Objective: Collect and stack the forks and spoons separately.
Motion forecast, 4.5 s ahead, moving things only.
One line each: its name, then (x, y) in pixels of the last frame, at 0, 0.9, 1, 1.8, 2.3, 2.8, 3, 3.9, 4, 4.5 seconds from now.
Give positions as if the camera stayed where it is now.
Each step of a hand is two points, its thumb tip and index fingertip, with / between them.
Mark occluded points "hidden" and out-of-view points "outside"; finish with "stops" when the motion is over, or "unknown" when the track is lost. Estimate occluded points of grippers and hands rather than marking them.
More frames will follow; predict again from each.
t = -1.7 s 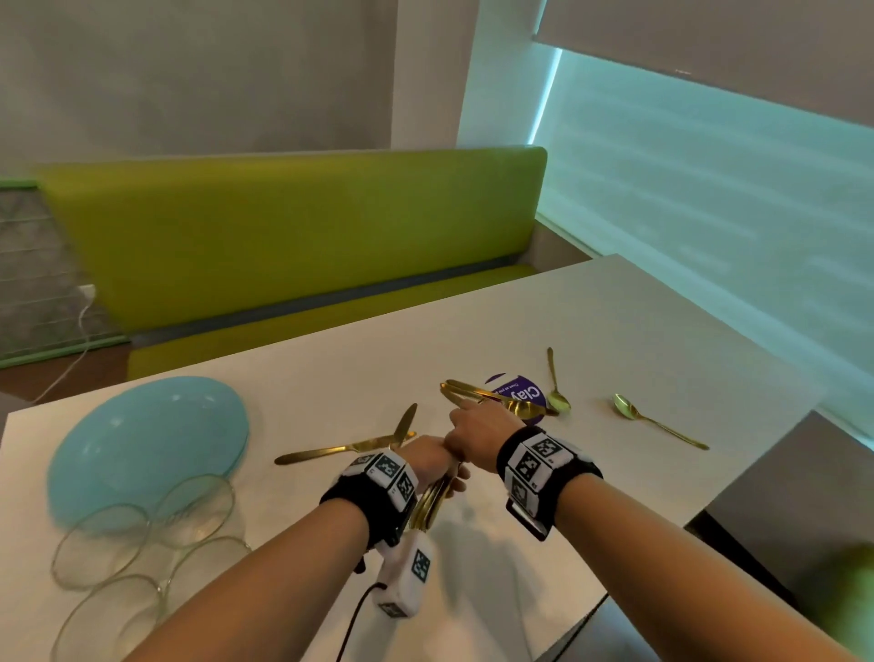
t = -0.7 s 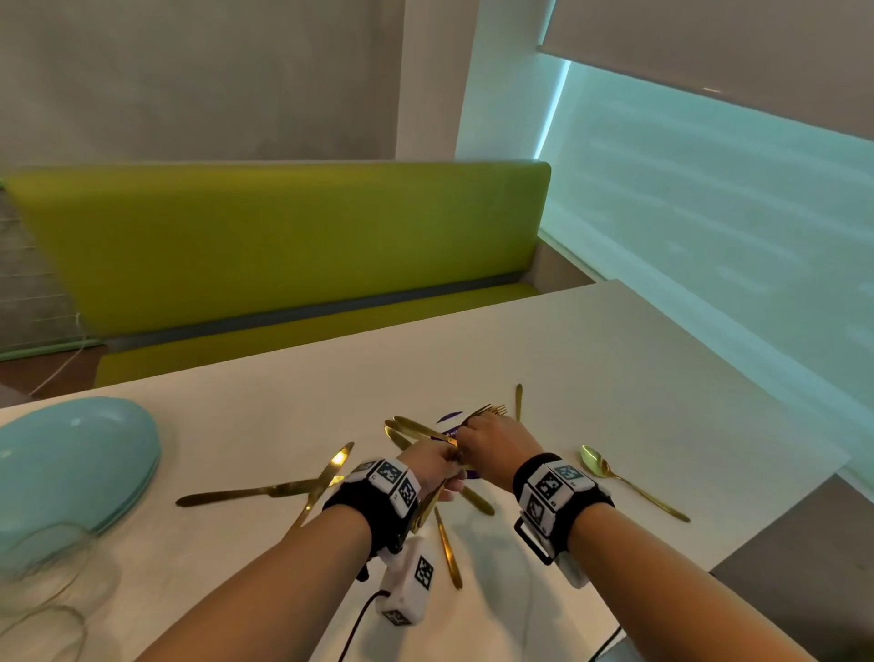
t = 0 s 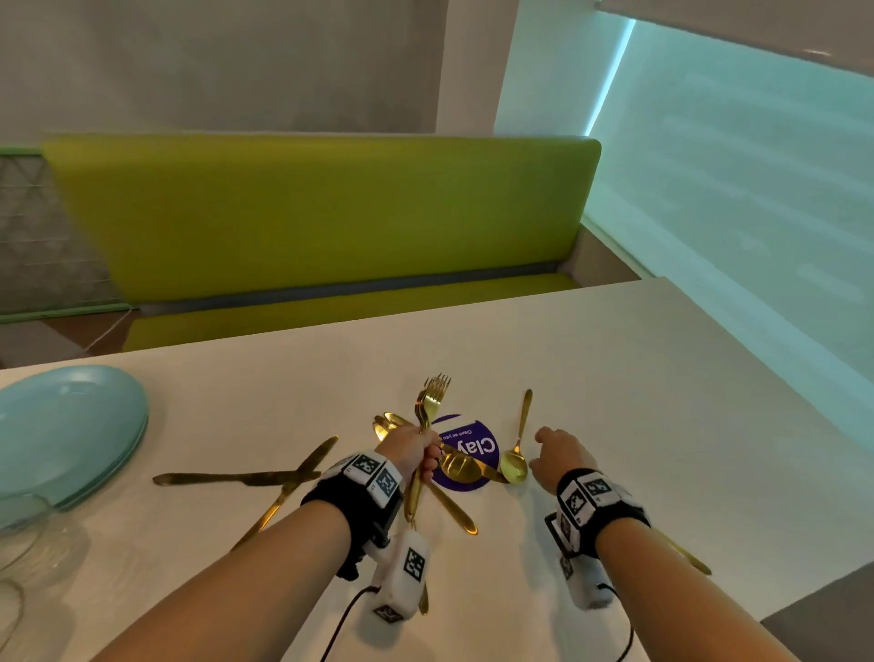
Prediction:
bunch of gold forks: (422, 444) (391, 423) (388, 422) (380, 433) (380, 435) (352, 441) (344, 448) (283, 564) (276, 583) (295, 606)
gold spoon: (520, 438) (514, 442) (514, 429) (392, 419) (389, 425) (358, 431) (350, 439) hidden hidden hidden
gold spoon: (440, 455) (440, 455) (440, 455) (440, 455) (440, 455) (424, 441) (422, 441) (290, 551) (283, 570) hidden
left hand: (431, 434)/(442, 443) (397, 412)/(407, 422) (394, 412)/(403, 418) (387, 403)/(398, 418) (387, 418)/(396, 421) (358, 426)/(368, 426) (351, 434)/(360, 428) (318, 534)/(317, 539) (310, 550)/(310, 557) (318, 593)/(325, 587)
right hand: (534, 450)/(536, 432) (525, 427)/(520, 428) (523, 420)/(520, 421) (387, 423)/(392, 423) (386, 426)/(393, 424) (432, 441)/(436, 447) (427, 442)/(436, 445) (316, 514)/(321, 499) (311, 533)/(319, 517) (324, 569)/(323, 545)

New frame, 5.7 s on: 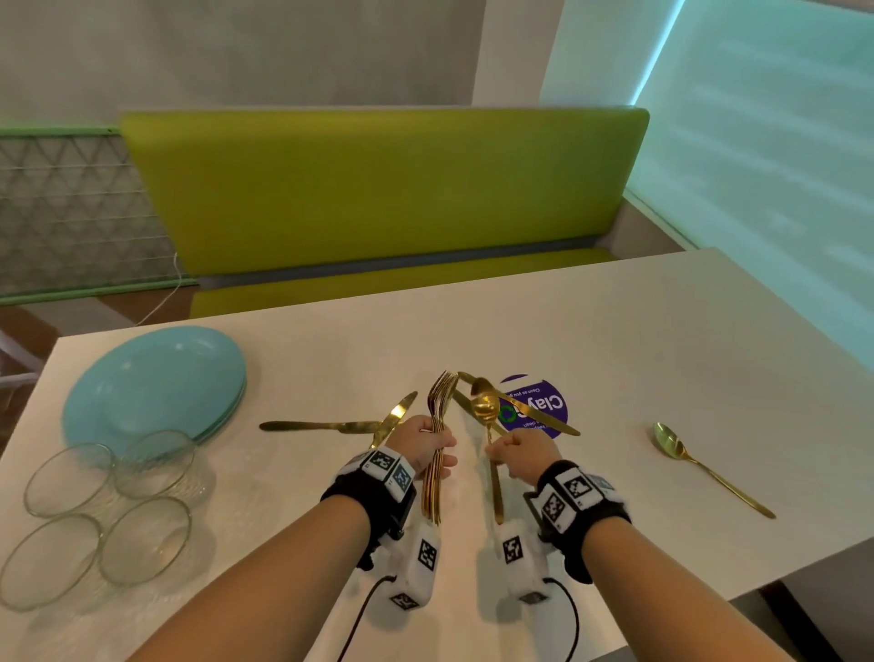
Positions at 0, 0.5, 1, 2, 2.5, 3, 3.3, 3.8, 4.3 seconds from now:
bunch of gold forks: (436, 445) (497, 435) (541, 435) (591, 435) (570, 440) (444, 552) (344, 646) (192, 660) outside
gold spoon: (492, 455) (510, 434) (542, 431) hidden hidden hidden hidden hidden hidden
gold spoon: (709, 470) (709, 470) (709, 470) (693, 460) (591, 436) (457, 534) hidden hidden hidden
left hand: (450, 433)/(446, 431) (510, 420)/(512, 423) (550, 419)/(554, 427) (599, 432)/(590, 426) (579, 432)/(578, 426) (463, 552)/(467, 526) (371, 648)/(383, 602) outside/(215, 639) outside
right hand: (489, 445)/(490, 456) (505, 433)/(508, 444) (545, 432)/(549, 440) (701, 462)/(690, 467) (586, 429)/(586, 432) (468, 527)/(465, 532) (373, 615)/(367, 630) (322, 650)/(330, 652) outside

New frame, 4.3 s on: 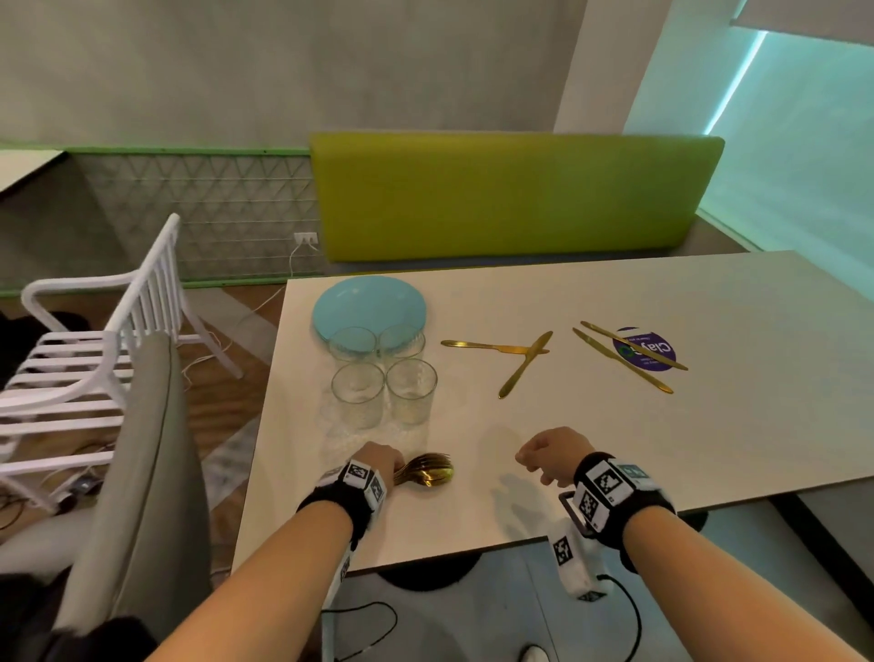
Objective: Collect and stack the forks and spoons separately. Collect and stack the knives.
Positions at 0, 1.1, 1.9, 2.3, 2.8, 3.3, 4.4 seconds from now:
bunch of gold forks: (403, 474) (369, 448) stops
gold knife: (526, 363) (526, 363) (531, 353) (536, 353) (539, 336) (540, 322) (554, 321)
gold knife: (623, 360) (623, 360) (621, 358) (615, 362) (615, 365) (617, 372) (562, 330)
left hand: (386, 475)/(395, 467) (483, 405)/(479, 395) (526, 373)/(512, 369) (522, 365)/(515, 366) (533, 352)/(530, 351) (539, 325)/(545, 328) (557, 328)/(562, 322)
right hand: (517, 454)/(523, 461) (545, 418)/(549, 424) (636, 350)/(636, 358) (624, 351)/(625, 360) (633, 357)/(631, 364) (626, 365)/(630, 370) (570, 324)/(570, 329)

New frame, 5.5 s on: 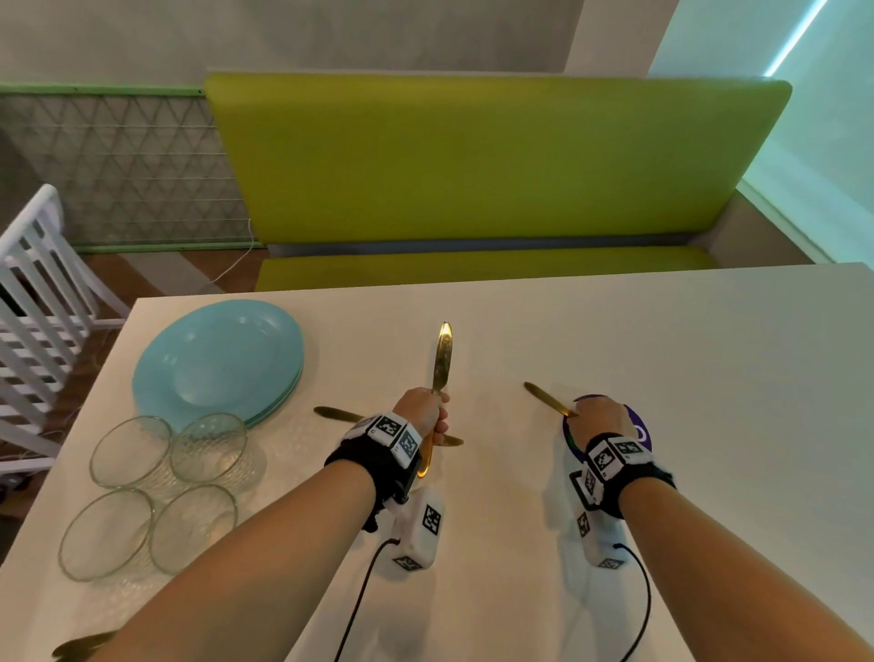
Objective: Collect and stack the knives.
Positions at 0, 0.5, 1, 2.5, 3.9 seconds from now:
gold knife: (436, 399) (435, 388) (423, 381) (420, 392) (333, 392)
gold knife: (582, 419) (577, 425) (519, 421) (410, 380) hidden
gold knife: (388, 426) (388, 426) (388, 426) (388, 426) (383, 470)
left hand: (433, 400)/(450, 402) (431, 393)/(445, 397) (420, 396)/(427, 394) (414, 419)/(430, 404) (336, 388)/(348, 392)
right hand: (575, 415)/(576, 423) (569, 420)/(571, 422) (500, 411)/(493, 410) (422, 385)/(439, 389) (405, 472)/(411, 462)

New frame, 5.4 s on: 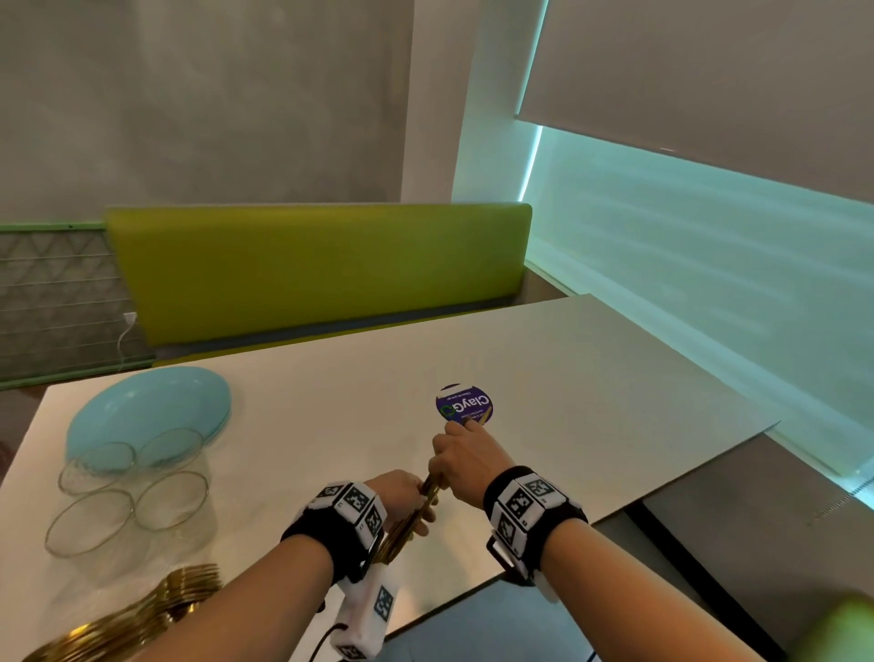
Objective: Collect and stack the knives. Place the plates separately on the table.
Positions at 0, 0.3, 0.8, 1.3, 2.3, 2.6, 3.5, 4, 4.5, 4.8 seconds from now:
gold knife: (421, 502) (417, 517) (330, 579) (253, 640) outside (164, 657) hidden hidden hidden hidden
stack of light blue plates: (149, 419) (149, 419) (149, 419) (149, 419) (149, 419) (149, 419) (149, 419) (156, 416) (160, 421) (150, 391)
left hand: (421, 497)/(434, 507) (418, 522)/(427, 529) (320, 596)/(331, 604) outside outside outside/(134, 648) (82, 373)/(73, 373) (82, 439)/(71, 419) (80, 462)/(79, 446) (75, 426)/(67, 405)
right hand: (438, 465)/(433, 466) (432, 493)/(430, 490) (339, 568)/(346, 563) (268, 640)/(289, 625) (269, 629)/(289, 617) (264, 610)/(283, 600) (245, 410)/(258, 410) (218, 409)/(242, 396) (210, 415)/(231, 399) (204, 391)/(225, 371)

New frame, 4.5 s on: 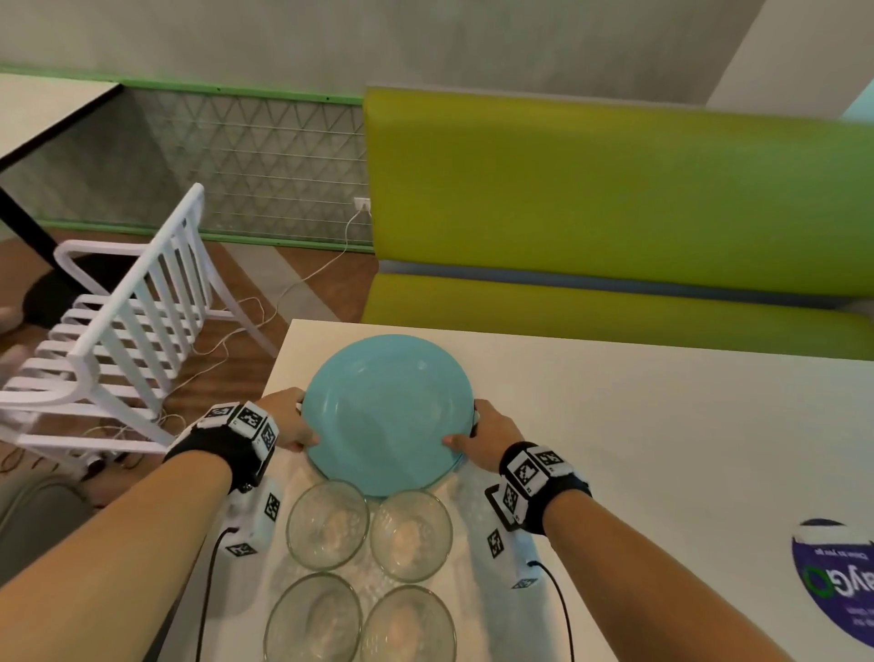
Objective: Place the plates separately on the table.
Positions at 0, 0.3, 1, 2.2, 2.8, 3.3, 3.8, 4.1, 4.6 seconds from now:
stack of light blue plates: (388, 415) (386, 384) (486, 501) (605, 577) (577, 554) (554, 567) (562, 586) (566, 589) (566, 579)
left hand: (308, 446)/(308, 413) (308, 413)/(304, 371) (348, 478)/(363, 462) (513, 520)/(502, 503) (463, 509)/(454, 489) (439, 524)/(438, 500) (457, 537)/(453, 513) (462, 537)/(459, 513) (463, 523)/(461, 504)
right hand: (445, 438)/(467, 409) (448, 412)/(473, 378) (619, 571)/(644, 507) outside outside outside outside outside outside

